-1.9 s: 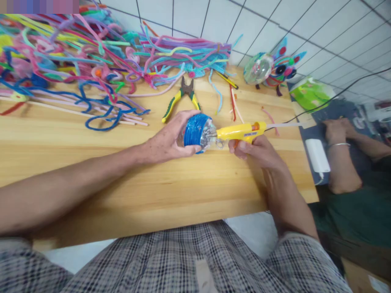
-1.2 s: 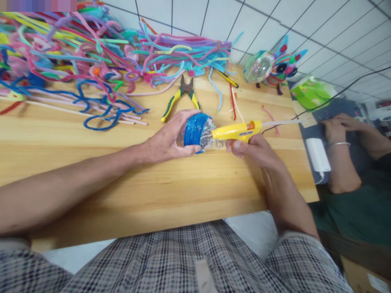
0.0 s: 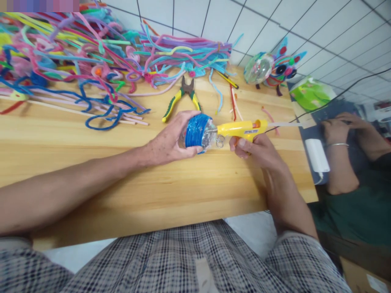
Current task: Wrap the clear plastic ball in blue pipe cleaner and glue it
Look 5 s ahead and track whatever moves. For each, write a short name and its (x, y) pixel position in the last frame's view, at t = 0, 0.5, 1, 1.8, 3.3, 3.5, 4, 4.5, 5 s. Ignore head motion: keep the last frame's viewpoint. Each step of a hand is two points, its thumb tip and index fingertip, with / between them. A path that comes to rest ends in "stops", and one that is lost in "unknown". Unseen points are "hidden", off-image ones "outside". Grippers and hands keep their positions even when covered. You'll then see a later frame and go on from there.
yellow hot glue gun: (244, 129) (243, 130) (244, 128) (276, 107) (241, 144) stops
left hand: (201, 152)/(203, 115) (200, 151)/(203, 115) (202, 153)/(204, 116) (202, 152)/(199, 116) (203, 147)/(202, 122) stops
right hand: (238, 141)/(233, 147) (234, 143)/(231, 150) (236, 140)/(232, 149) (264, 116)/(260, 121) (230, 151)/(229, 145) stops

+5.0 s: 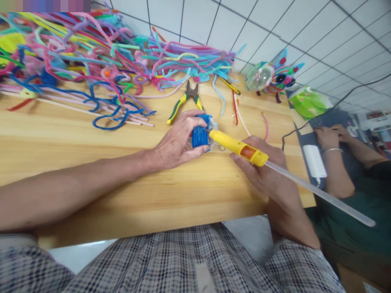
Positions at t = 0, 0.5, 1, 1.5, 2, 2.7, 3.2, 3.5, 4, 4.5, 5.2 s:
yellow hot glue gun: (242, 149) (242, 149) (242, 149) (243, 149) (242, 148) (241, 149) (242, 150) (242, 150) (242, 150) (242, 150) (277, 137)
right hand: (232, 156)/(231, 151) (230, 155)/(230, 150) (231, 156)/(231, 151) (230, 155)/(232, 151) (231, 155)/(233, 150) (231, 156)/(231, 150) (230, 157)/(231, 151) (230, 158)/(231, 151) (231, 157)/(234, 152) (230, 156)/(232, 152) (256, 142)/(260, 145)

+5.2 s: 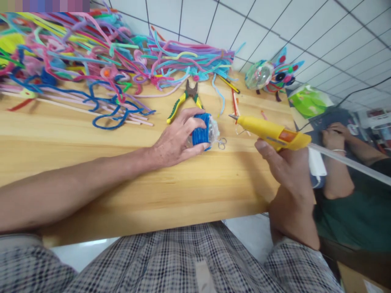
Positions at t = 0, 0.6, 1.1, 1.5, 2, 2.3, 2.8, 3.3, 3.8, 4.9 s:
yellow hot glue gun: (277, 134) (276, 121) stops
small metal scissors: (219, 142) (219, 142) (219, 142) (219, 142) (222, 144) (237, 136) (219, 133) (217, 129) (217, 129) (219, 124)
right hand: (255, 140)/(260, 143) (268, 124)/(267, 133) (247, 143)/(248, 141) (221, 144)/(220, 146) (224, 148)/(225, 150) (231, 139)/(234, 138) (229, 134)/(220, 136) (223, 133)/(216, 133) (223, 133)/(214, 134) (221, 137)/(212, 136)

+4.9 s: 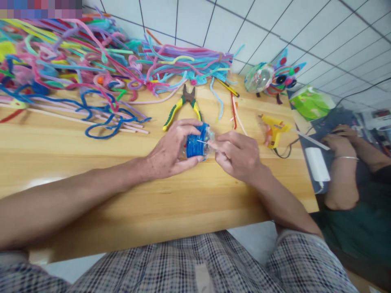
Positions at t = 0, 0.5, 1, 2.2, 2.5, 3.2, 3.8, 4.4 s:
left hand: (202, 162)/(202, 135) (202, 161)/(203, 140) (202, 164)/(201, 137) (198, 145)/(198, 130) (198, 144)/(198, 129) (178, 109)/(176, 125) (187, 105)/(180, 122) (191, 108)/(183, 114)

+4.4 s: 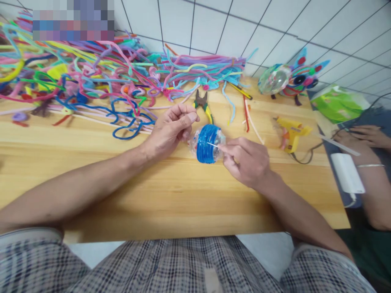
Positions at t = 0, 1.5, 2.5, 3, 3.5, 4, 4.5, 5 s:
left hand: (203, 112)/(195, 117) (195, 100)/(182, 122) (199, 111)/(185, 121) (197, 112)/(184, 120) (197, 113)/(185, 121) (199, 113)/(185, 120) (200, 112)/(185, 121) (199, 111)/(187, 118)

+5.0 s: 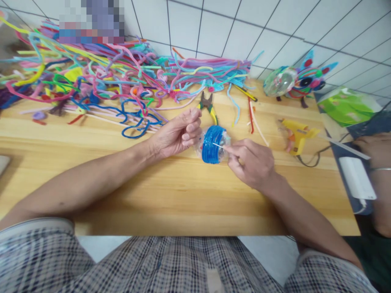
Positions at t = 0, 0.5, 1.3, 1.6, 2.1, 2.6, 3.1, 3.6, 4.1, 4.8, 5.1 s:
small metal scissors: (225, 148) (226, 148) (227, 148) (229, 148) (240, 138) (250, 138) (241, 144) hidden hidden (248, 148) (248, 148)
left hand: (204, 112)/(193, 118) (206, 126)/(209, 121) (217, 155)/(216, 129) (216, 152)/(216, 128) (215, 151)/(214, 130) (215, 151)/(208, 137) (216, 155)/(207, 138) (213, 149)/(206, 136) (214, 154)/(212, 133) stops
right hand: (232, 152)/(221, 150) (233, 152)/(222, 150) (233, 150)/(223, 150) (235, 150)/(224, 150) (245, 141)/(234, 137) (251, 139)/(243, 136) (235, 147)/(234, 139) (209, 173)/(225, 132) (211, 164)/(225, 131) (210, 165)/(222, 134) (209, 165)/(222, 134)

